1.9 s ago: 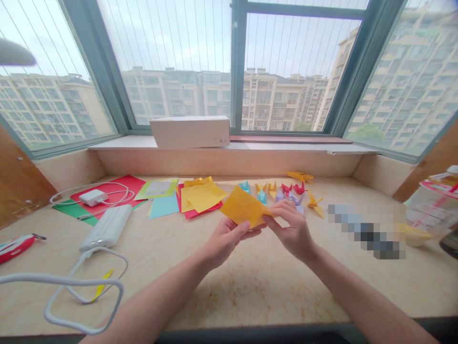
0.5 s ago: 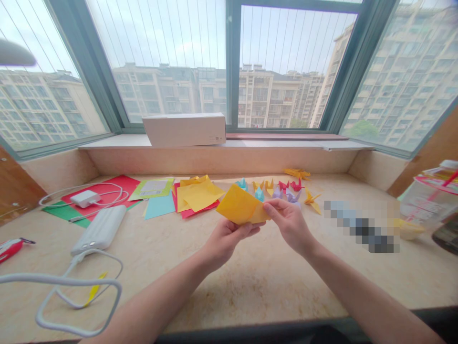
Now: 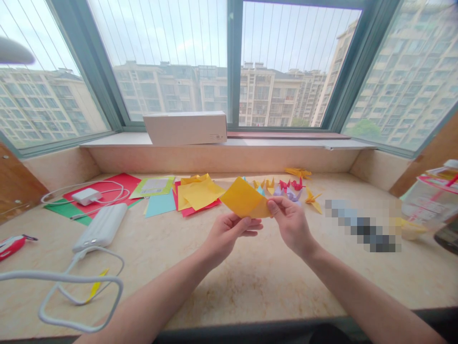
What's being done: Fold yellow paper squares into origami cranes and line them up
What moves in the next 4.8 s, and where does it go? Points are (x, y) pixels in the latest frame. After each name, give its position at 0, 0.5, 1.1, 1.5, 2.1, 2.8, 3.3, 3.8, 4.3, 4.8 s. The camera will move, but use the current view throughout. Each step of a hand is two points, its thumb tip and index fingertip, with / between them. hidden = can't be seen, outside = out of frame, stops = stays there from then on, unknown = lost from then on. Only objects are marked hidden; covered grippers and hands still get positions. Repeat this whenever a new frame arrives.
yellow origami paper: (245, 200) (241, 203) (238, 199) (240, 199) (245, 203) (250, 199) (261, 211) (254, 214) (244, 207) (247, 208)
left hand: (253, 219)/(258, 219) (252, 217)/(256, 225) (248, 213)/(254, 215) (248, 212)/(254, 216) (252, 218)/(256, 224) (249, 214)/(254, 219) (244, 212)/(254, 214) (249, 216)/(244, 201) (240, 206)/(239, 204) (250, 216)/(251, 210)
right hand: (268, 202)/(264, 204) (265, 204)/(261, 206) (265, 206)/(261, 204) (267, 204)/(262, 208) (265, 207)/(255, 205) (263, 207)/(257, 209) (260, 209)/(260, 206) (260, 209)/(257, 197) (267, 221)/(244, 214) (256, 220)/(252, 221)

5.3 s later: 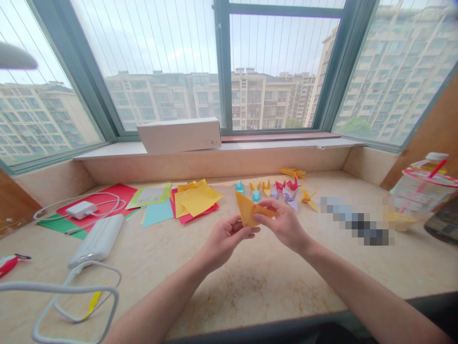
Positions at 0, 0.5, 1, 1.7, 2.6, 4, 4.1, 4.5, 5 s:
yellow origami paper: (250, 211) (248, 212) (240, 207) (241, 207) (254, 210) (251, 214) (247, 218) stops
left hand: (253, 229)/(257, 218) (254, 227)/(257, 226) (245, 218)/(250, 216) (246, 218)/(251, 216) (244, 218)/(246, 232) (244, 215)/(244, 222) (241, 213)/(242, 216) (243, 215)/(242, 213) (247, 220)/(239, 216)
right hand: (255, 215)/(255, 207) (254, 217)/(255, 201) (261, 208)/(257, 205) (266, 202)/(261, 215) (257, 213)/(255, 213) (257, 210)/(248, 215) (255, 212)/(245, 216) (251, 222)/(241, 214) (251, 220)/(243, 214)

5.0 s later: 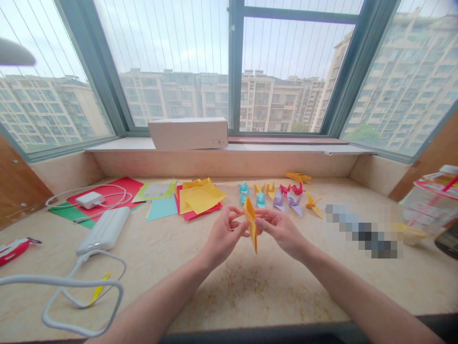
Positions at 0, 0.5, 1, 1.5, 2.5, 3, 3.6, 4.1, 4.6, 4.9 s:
yellow origami paper: (251, 222) (249, 223) (252, 222) (252, 220) (251, 228) (248, 231) (252, 228) (256, 233) (246, 220) (247, 224)
left hand: (252, 221)/(243, 217) (260, 234)/(254, 223) (261, 235)/(255, 229) (257, 231)/(252, 226) (251, 231)/(251, 214) (251, 230)/(250, 210) (246, 232)/(249, 206) (252, 222)/(256, 218) (242, 212)/(240, 208) (250, 219)/(248, 217)
right hand: (256, 222)/(248, 215) (253, 226)/(248, 215) (254, 229)/(249, 212) (256, 223)/(249, 216) (254, 225)/(253, 219) (253, 231)/(246, 227) (262, 226)/(253, 221) (266, 223)/(256, 223) (258, 220)/(257, 213) (259, 219)/(257, 214)

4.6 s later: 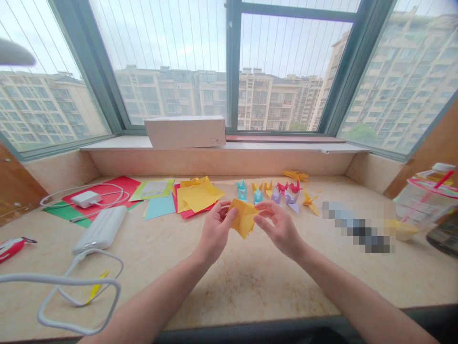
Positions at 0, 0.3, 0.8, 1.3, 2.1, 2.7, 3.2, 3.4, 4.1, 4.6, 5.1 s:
yellow origami paper: (243, 217) (244, 222) (249, 224) (250, 223) (250, 222) (256, 226) (258, 227) (261, 233) (252, 226) (249, 222) (247, 220)
left hand: (239, 209)/(237, 205) (247, 216)/(245, 215) (250, 221)/(251, 223) (247, 216)/(249, 219) (244, 220)/(247, 219) (249, 222)/(249, 225) (251, 224)/(250, 226) (255, 228)/(252, 236) (255, 228)/(257, 240) (250, 219)/(253, 229) (249, 218)/(248, 217)
right hand: (255, 217)/(254, 210) (256, 216)/(254, 211) (256, 214)/(255, 207) (259, 212)/(258, 214) (257, 218)/(256, 216) (259, 214)/(259, 218) (261, 212)/(257, 214) (260, 212)/(258, 217) (256, 215)/(253, 218) (257, 215)/(258, 223) (252, 219)/(249, 224)

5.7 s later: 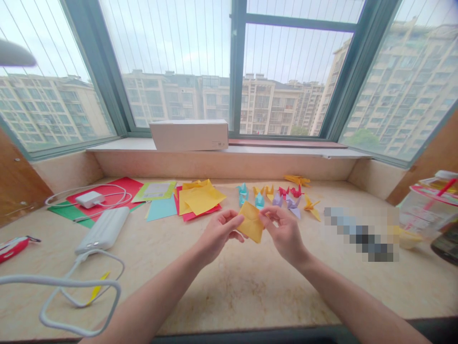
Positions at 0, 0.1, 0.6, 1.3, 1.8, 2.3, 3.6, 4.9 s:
yellow origami paper: (250, 222) (251, 220) (243, 211) (251, 216) (257, 217) (258, 214) stops
left hand: (246, 218)/(247, 222) (249, 226)/(252, 221) (241, 211)/(240, 215) (252, 223)/(256, 221) (255, 231)/(264, 223) (259, 230)/(262, 232) (258, 229)/(263, 229) (258, 229)/(259, 234)
right hand: (261, 215)/(260, 215) (262, 215)/(260, 215) (252, 231)/(245, 221) (260, 220)/(259, 223) (265, 214)/(263, 218) (267, 214)/(265, 217) (262, 217)/(264, 218) (261, 218)/(265, 219)

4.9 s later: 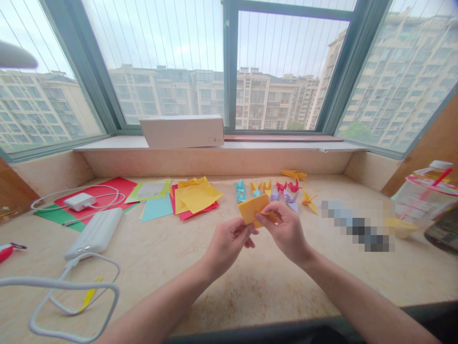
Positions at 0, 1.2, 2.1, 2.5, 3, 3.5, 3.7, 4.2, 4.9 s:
yellow origami paper: (255, 210) (247, 216) (249, 223) (252, 222) (257, 222) stops
left hand: (256, 226)/(258, 231) (239, 211)/(241, 222) (245, 217)/(245, 230) (245, 216)/(246, 217) (244, 218)/(249, 218) (248, 219)/(244, 214) (249, 219)/(242, 210) (252, 222)/(255, 232) (251, 223)/(251, 230)
right hand: (259, 215)/(263, 215) (255, 218)/(254, 216) (256, 222)/(254, 222) (259, 217)/(257, 220) (263, 217)/(266, 222) (267, 214)/(264, 221) (261, 215)/(261, 214) (257, 220)/(258, 206) (258, 213)/(255, 210)

